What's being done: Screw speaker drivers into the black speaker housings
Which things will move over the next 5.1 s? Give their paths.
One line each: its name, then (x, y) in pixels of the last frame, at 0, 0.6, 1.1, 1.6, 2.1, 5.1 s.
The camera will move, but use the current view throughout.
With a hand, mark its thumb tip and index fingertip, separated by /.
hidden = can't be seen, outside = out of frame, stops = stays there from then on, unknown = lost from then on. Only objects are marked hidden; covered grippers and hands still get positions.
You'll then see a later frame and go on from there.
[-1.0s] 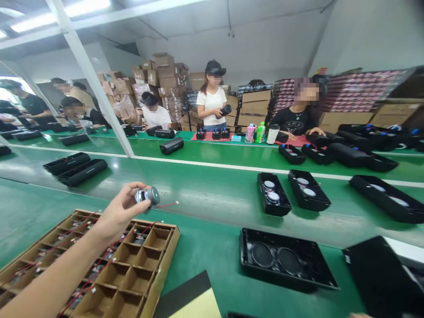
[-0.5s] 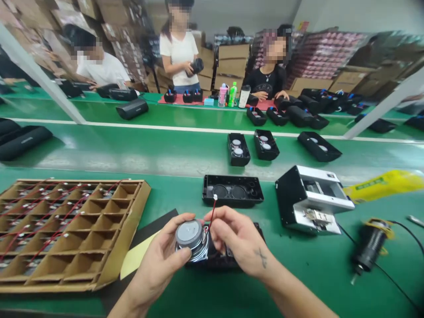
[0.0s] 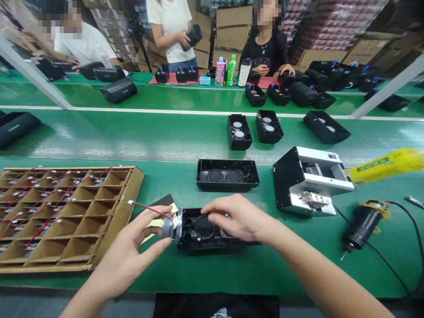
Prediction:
round silver speaker driver with red wire: (172, 226) (204, 228) (209, 224) (209, 224) (209, 225) (252, 233)
black electric screwdriver with yellow bands: (364, 225) (364, 225) (364, 225) (364, 225) (364, 225) outside
left hand: (172, 237)/(174, 212) (198, 236)/(208, 222) (201, 230)/(209, 221) (201, 233)/(210, 221) (200, 234)/(210, 221) (224, 237)/(241, 224)
right hand: (208, 220)/(199, 217) (225, 228)/(226, 231) (232, 232)/(228, 232) (230, 232)/(227, 232) (230, 233)/(226, 231) outside/(401, 189)

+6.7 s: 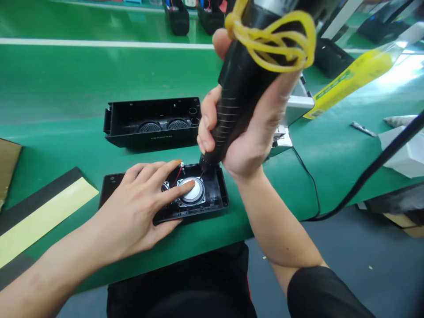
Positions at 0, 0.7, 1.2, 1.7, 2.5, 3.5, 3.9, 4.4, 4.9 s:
black electric screwdriver with yellow bands: (255, 62) (228, 53) (213, 64) hidden hidden hidden hidden hidden (148, 30)
left hand: (176, 212)/(193, 186) (176, 210)/(193, 185) (173, 209)/(193, 185) (171, 206)/(181, 176) (180, 197)/(178, 164) (182, 191)/(188, 170) (188, 207)/(163, 210) (190, 203)/(163, 196) (191, 203)/(165, 197)

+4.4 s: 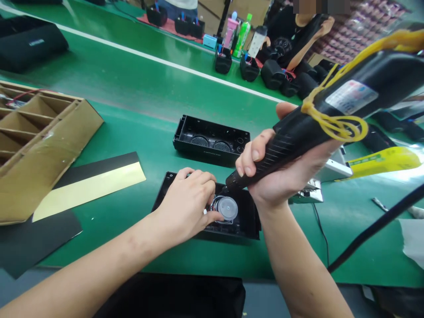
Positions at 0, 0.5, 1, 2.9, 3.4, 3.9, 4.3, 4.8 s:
black electric screwdriver with yellow bands: (321, 115) (305, 120) (299, 121) hidden outside outside outside hidden
black speaker housing: (207, 208) (206, 208) (206, 207) (211, 208) (204, 214) (216, 217) (214, 216) (220, 216)
left hand: (222, 219)/(206, 204) (223, 219)/(206, 206) (223, 220)/(207, 205) (192, 211)/(198, 190) (182, 221)/(200, 199) (193, 226)/(208, 195) (193, 210)/(204, 196) (195, 215)/(207, 198)
right hand: (378, 117)/(280, 106) (350, 123)/(269, 109) (330, 128)/(262, 111) unknown

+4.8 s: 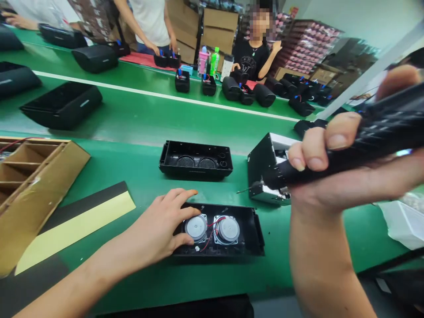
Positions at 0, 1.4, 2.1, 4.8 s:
black electric screwdriver with yellow bands: (371, 137) (243, 154) (236, 154) outside
black speaker housing: (212, 232) (211, 235) (211, 235) (239, 230)
right hand: outside/(397, 73) (263, 155)/(223, 179) (253, 167)/(220, 183) outside/(405, 158)

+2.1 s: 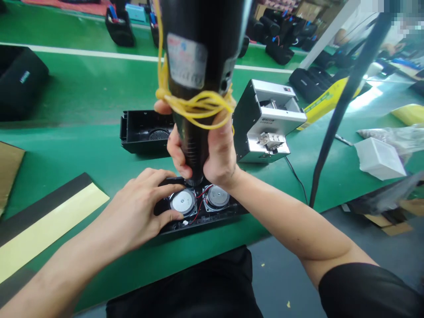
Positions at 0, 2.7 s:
black electric screwdriver with yellow bands: (197, 88) outside
black speaker housing: (197, 207) (220, 195)

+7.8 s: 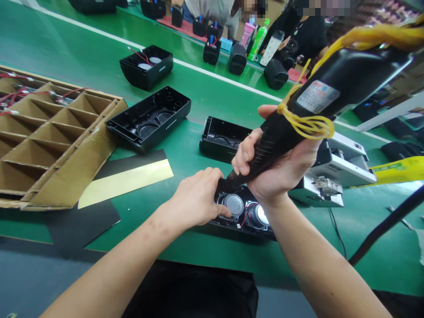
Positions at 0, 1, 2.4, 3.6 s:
black electric screwdriver with yellow bands: (301, 115) (286, 131) outside outside
black speaker housing: (242, 213) (244, 214) (245, 205) (244, 206)
left hand: (229, 214)/(219, 188) (226, 210)/(218, 186) (239, 213)/(263, 205) (242, 225)/(260, 206)
right hand: (339, 122)/(260, 110) (293, 152)/(242, 136) outside outside

